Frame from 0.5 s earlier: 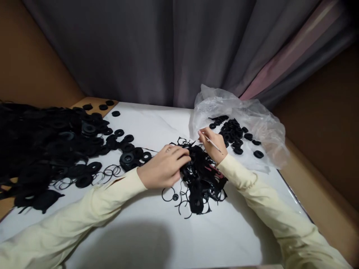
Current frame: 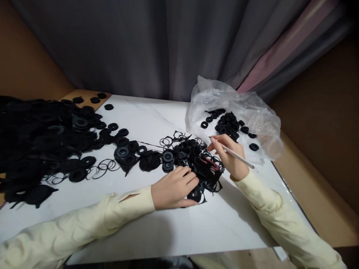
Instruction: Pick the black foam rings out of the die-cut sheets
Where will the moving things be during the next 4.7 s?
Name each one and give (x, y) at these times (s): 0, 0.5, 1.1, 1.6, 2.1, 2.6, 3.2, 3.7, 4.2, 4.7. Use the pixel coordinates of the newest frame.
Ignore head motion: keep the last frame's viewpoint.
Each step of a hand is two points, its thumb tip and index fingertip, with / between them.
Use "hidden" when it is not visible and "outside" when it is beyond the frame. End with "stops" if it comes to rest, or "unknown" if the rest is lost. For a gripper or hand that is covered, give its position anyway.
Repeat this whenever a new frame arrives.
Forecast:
white craft knife: (233, 153) (215, 173) (206, 171) (198, 179) (197, 180) (197, 183) (195, 197) (190, 204) (191, 199) (191, 194)
black foam ring: (168, 158) (168, 158) (171, 164) (170, 165) (170, 165) (170, 165) (171, 165) (172, 164) stops
left hand: (200, 203)/(197, 184) (171, 164)/(166, 154) (173, 167)/(172, 159) (174, 168)/(176, 158) (175, 166)/(178, 159) (175, 166)/(178, 158) (173, 167)/(179, 156) (175, 168)/(178, 153) (176, 168)/(179, 154) (176, 169)/(180, 158)
right hand: (213, 141)/(211, 141) (190, 160)/(191, 159) (182, 164)/(180, 163) (179, 172)/(173, 168) (178, 174)/(172, 170) (178, 175)/(174, 171) (178, 179)/(172, 170) (180, 178)/(174, 170) (185, 174)/(180, 163) (183, 171)/(179, 158)

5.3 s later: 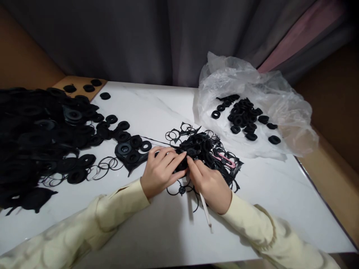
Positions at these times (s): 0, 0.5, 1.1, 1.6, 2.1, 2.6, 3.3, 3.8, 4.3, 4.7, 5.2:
white craft knife: (203, 202) (205, 203) (218, 187) (218, 186) (228, 177) (251, 153) (269, 161) (246, 164) (246, 161) (235, 162) (227, 178)
black foam ring: (182, 163) (181, 161) (182, 161) (183, 162) (180, 167) (167, 144) (173, 154) stops
black foam ring: hidden hidden hidden hidden hidden (174, 164) (171, 164) (174, 161) (175, 157) (181, 161) (183, 171)
left hand: (185, 167)/(188, 154) (184, 163)/(185, 152) (186, 165)/(184, 155) (186, 165)/(185, 156) (186, 168)/(186, 159) (168, 134)/(172, 138) (173, 175)/(181, 162) (179, 170)/(183, 164) (171, 162)/(174, 153) (188, 172)/(182, 156) (188, 180)/(187, 161)
right hand: (194, 171)/(186, 158) (194, 172)/(187, 159) (194, 166)/(194, 152) (197, 166)/(193, 152) (213, 155)/(208, 139) (227, 146)/(225, 140) (234, 152)/(231, 153) (216, 170)/(212, 167) (220, 165)/(216, 167) (207, 161)/(204, 166) (197, 173)/(190, 174)

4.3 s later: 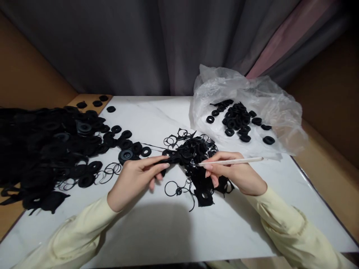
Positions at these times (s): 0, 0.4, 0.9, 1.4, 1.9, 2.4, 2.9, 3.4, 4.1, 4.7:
white craft knife: (231, 161) (221, 163) (216, 177) (216, 186) (215, 197) (204, 223) (201, 223) (199, 215) (203, 212) (209, 213)
black foam ring: (170, 161) (176, 164) (180, 174) (180, 174) (179, 174) (178, 172) (177, 173) (177, 173) (175, 168) (177, 171)
left hand: (166, 165)/(170, 157) (182, 173)/(177, 159) (184, 181)/(184, 164) (183, 182)/(185, 166) (184, 181)/(183, 166) (180, 177)/(182, 166) (182, 178)/(181, 167) (182, 180)/(181, 172) (183, 175)/(176, 160) (181, 176)/(179, 163)
right hand: (207, 165)/(206, 168) (195, 162)/(194, 167) (189, 174)/(184, 175) (189, 180)/(181, 178) (187, 184)/(178, 181) (188, 188)/(177, 181) (188, 188)/(180, 178) (187, 184)/(177, 176) (192, 184)/(183, 175) (196, 182)/(188, 174)

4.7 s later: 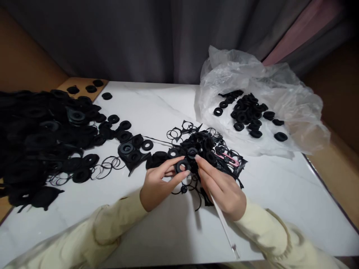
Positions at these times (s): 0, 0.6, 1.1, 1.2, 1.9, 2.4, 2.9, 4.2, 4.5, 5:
white craft knife: (221, 217) (258, 146) (261, 147) (261, 148) (241, 153) (252, 154) (250, 156) (224, 208) (219, 209) (240, 185)
left hand: (186, 173)/(184, 159) (180, 169)/(179, 173) (188, 156)/(197, 147) (188, 156)/(198, 147) (192, 153)/(202, 149) (181, 153)/(186, 151) (199, 153)/(194, 164) (196, 157)/(193, 166) stops
right hand: (204, 181)/(195, 171) (228, 145)/(226, 149) (231, 142)/(226, 146) (228, 143)/(224, 147) (212, 154)/(208, 156) (221, 155)/(216, 159) (216, 155)/(212, 160) (201, 175)/(194, 166) (202, 174)/(194, 164) (211, 164)/(202, 160)

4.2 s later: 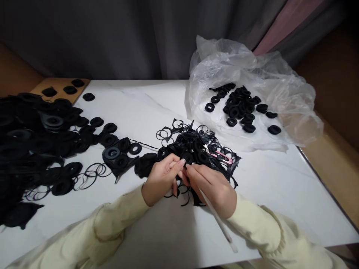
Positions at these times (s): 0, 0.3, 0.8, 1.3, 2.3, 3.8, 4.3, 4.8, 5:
white craft knife: (216, 215) (211, 217) (232, 190) (224, 186) (222, 194) (217, 213) (231, 194) (238, 182) (240, 176)
right hand: (192, 180)/(184, 171) (192, 179)/(184, 168) (201, 168)/(192, 164) (197, 173)/(187, 169) (197, 173)/(188, 168) (196, 179)/(187, 169) (198, 172)/(186, 169) (200, 170)/(189, 168) (201, 168)/(193, 168)

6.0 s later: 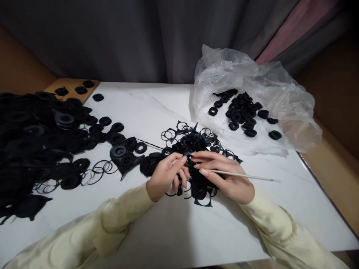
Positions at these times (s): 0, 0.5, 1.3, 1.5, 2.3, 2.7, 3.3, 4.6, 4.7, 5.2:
white craft knife: (238, 175) (233, 190) (241, 182) (256, 163) (237, 174) (244, 178) (238, 173) (225, 188) (224, 188) (220, 213)
black foam ring: (190, 159) (190, 158) (190, 158) (190, 161) (175, 140) hidden hidden hidden hidden hidden
black foam ring: (151, 164) (151, 164) (151, 164) (151, 164) (151, 164) (158, 162) (158, 162) (181, 165) stops
left hand: (189, 157)/(188, 164) (190, 158)/(189, 164) (189, 157)/(187, 165) (188, 158)/(186, 168) (178, 130)/(176, 146) (168, 161)/(168, 154) (174, 159)/(181, 148) (184, 169)/(195, 154) stops
right hand: (203, 172)/(196, 172) (201, 174)/(190, 171) (208, 165)/(199, 161) (220, 149)/(216, 145) (209, 161)/(202, 160) (213, 161)/(205, 158) (210, 159)/(206, 158) (197, 179)/(187, 174) (196, 178)/(187, 174) (194, 185)/(184, 176)

